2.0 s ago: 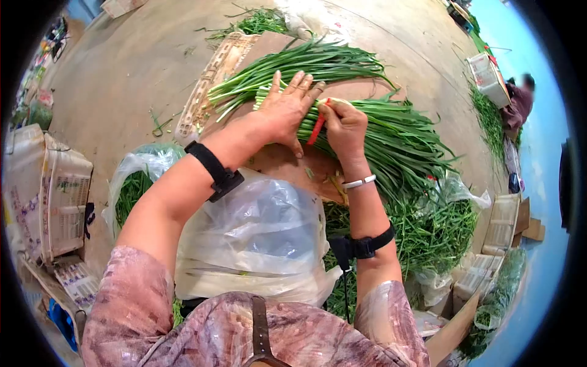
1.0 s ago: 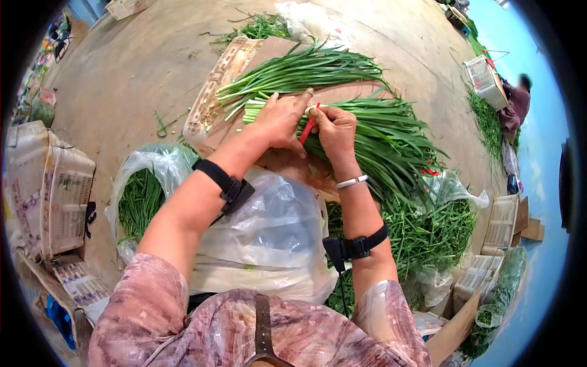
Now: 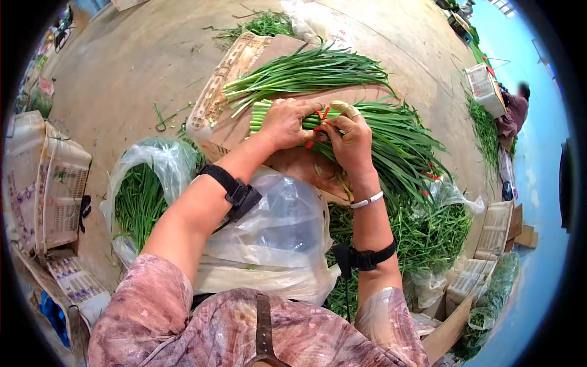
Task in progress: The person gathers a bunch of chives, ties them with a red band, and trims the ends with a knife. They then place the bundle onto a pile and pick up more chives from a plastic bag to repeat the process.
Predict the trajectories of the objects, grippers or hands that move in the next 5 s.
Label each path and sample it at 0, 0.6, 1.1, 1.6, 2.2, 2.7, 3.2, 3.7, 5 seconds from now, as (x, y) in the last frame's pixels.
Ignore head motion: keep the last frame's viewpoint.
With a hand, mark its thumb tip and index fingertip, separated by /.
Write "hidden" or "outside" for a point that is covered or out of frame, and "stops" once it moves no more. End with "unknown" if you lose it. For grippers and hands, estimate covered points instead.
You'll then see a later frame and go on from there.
red tie band: (319, 124) (315, 127) (314, 133) (314, 127) (311, 129) (307, 105) (309, 127) hidden (311, 143)
left hand: (324, 137)/(323, 104) (308, 105)/(317, 108) (318, 115)/(319, 112) (316, 110)/(320, 106) (310, 101)/(313, 102) (309, 101)/(312, 103) (307, 112)/(311, 109) (302, 106)/(309, 103) (308, 132)/(317, 124)
right hand: (325, 122)/(328, 118) (322, 110)/(324, 108) (314, 102)/(314, 100) (325, 119)/(327, 115) (333, 124)/(338, 120) (313, 118)/(316, 113) (315, 130)/(318, 128) (311, 117)/(313, 114) (319, 110)/(322, 111)

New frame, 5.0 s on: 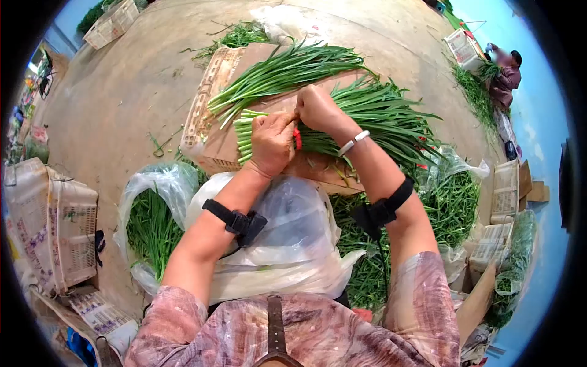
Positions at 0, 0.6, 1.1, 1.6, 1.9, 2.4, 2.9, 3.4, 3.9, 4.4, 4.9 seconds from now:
large bundle of chives: (349, 119) (347, 121) (358, 124) (361, 116) (350, 119) (357, 116) (348, 141) (356, 113) (324, 140) (336, 135) (313, 124)
red tie band: (297, 138) (295, 138) (298, 137) (296, 134) (296, 131) (296, 137) (295, 143) (322, 157) (344, 168) hidden hidden
left hand: (291, 128)/(297, 118) (284, 136)/(292, 128) (283, 126)/(294, 124) (287, 119)/(298, 113) (282, 108)/(287, 100) (301, 136)/(297, 108) (310, 151)/(308, 145) outside (344, 163)/(364, 134) (359, 175)/(389, 119) (359, 162)/(384, 117)
right hand: (299, 105)/(303, 106) (292, 105)/(293, 99) (302, 131)/(304, 126) (306, 115)/(305, 111) (305, 109)/(304, 108) (285, 107)/(279, 101) (298, 142)/(301, 115) (539, 297)/(539, 199) (366, 259)/(362, 262) (351, 258)/(356, 262) (371, 273)/(375, 274)

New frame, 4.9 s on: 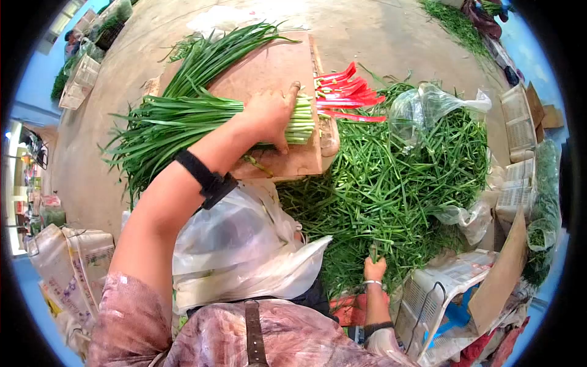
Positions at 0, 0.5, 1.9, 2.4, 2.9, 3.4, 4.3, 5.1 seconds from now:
large bundle of chives: (206, 127) (195, 132) (191, 135) (192, 130) (188, 142) (136, 177) (78, 306) outside
red tie band: hidden hidden (255, 111) (249, 110) (232, 116) (210, 124) hidden outside
knife with wooden handle: (374, 250) (383, 231) (320, 122) (307, 102) (383, 187) (375, 213) hidden hidden
left hand: (280, 143)/(294, 80) (278, 136)/(284, 105) (289, 136)/(287, 112) (280, 130)/(283, 110) (279, 139)/(282, 112) (253, 151)/(256, 105) unknown
right hand: (368, 255)/(374, 256) (356, 277)/(361, 276) (309, 180)/(317, 172) (303, 154)/(309, 142) (361, 232)/(363, 233) (353, 240)/(372, 227) (52, 224)/(47, 187) (96, 312)/(93, 299)

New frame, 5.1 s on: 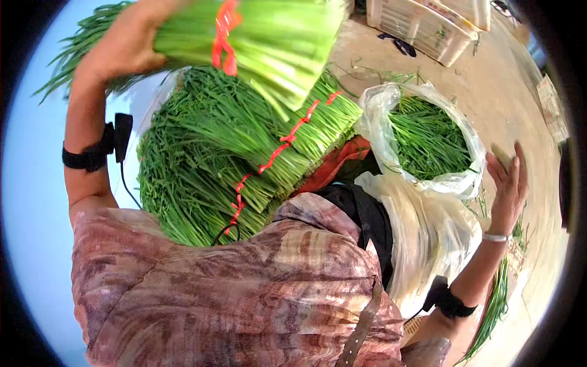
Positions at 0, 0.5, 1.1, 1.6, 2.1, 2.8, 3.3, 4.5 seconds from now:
large bundle of chives: (188, 39) (241, 155) (267, 111) hidden hidden hidden hidden hidden
red tie band: (225, 37) (275, 155) (284, 141) hidden hidden hidden hidden hidden
small bunch of chives: (495, 307) (495, 307) (495, 307) (495, 307) (495, 307) (495, 307) (485, 302) (471, 319)
red tie band: hidden hidden hidden outside outside (492, 313) (503, 291) (487, 313)
left hand: (175, 50)/outside (232, 162)/(252, 157) (264, 146)/(286, 139) (313, 158)/(338, 154) (485, 318)/(496, 328) (475, 312)/(468, 317) (483, 295)/(477, 299) (476, 317)/(465, 313)
right hand: (516, 156)/(512, 141) (514, 206)/(511, 195) (479, 289)/(482, 282) outside outside (496, 328)/(507, 328) (487, 305)/(501, 297) (474, 317)/(483, 318)

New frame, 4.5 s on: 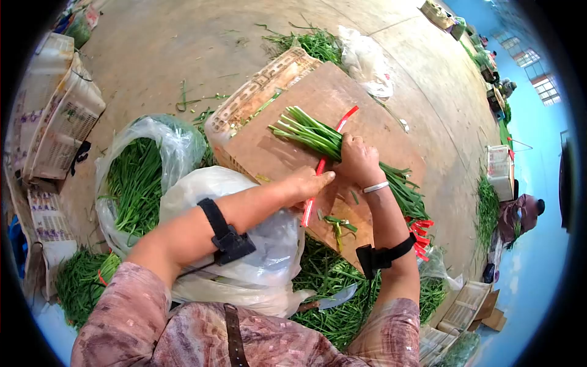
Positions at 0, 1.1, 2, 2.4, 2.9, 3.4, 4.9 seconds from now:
small bunch of chives: (349, 154) (338, 154) (162, 170) (153, 182) stops
red tie band: (321, 167) (80, 205) stops
left hand: (331, 172)/(319, 188) (270, 86)/(265, 79) (134, 225)/(113, 204) (140, 231)/(120, 209) (130, 227)/(117, 204) (129, 224)/(119, 205) (127, 218)/(120, 214)
right hand: (339, 161)/(348, 143) (327, 168)/(351, 127) (229, 186)/(225, 162) (227, 187)/(226, 166) stops

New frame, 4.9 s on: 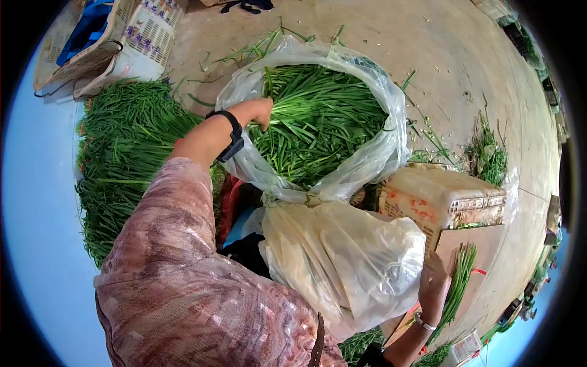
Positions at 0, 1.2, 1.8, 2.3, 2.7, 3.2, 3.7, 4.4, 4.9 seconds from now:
handful of long chives: (312, 106) (313, 119) (326, 111) (319, 117) (325, 113) (400, 115) (480, 167) outside (415, 363)
left hand: (266, 125)/(260, 111) (296, 128)/(298, 126) (295, 137)/(290, 106) (302, 105)/(300, 83) (308, 85)/(326, 78) (316, 100)/(312, 98) (327, 171)/(329, 141) unknown
right hand: (423, 266)/(432, 251) (274, 144)/(299, 91) (311, 112)/(318, 97) (304, 119)/(312, 100) (308, 119)/(320, 91) (454, 100)/(459, 102) (559, 209)/(556, 188) unknown

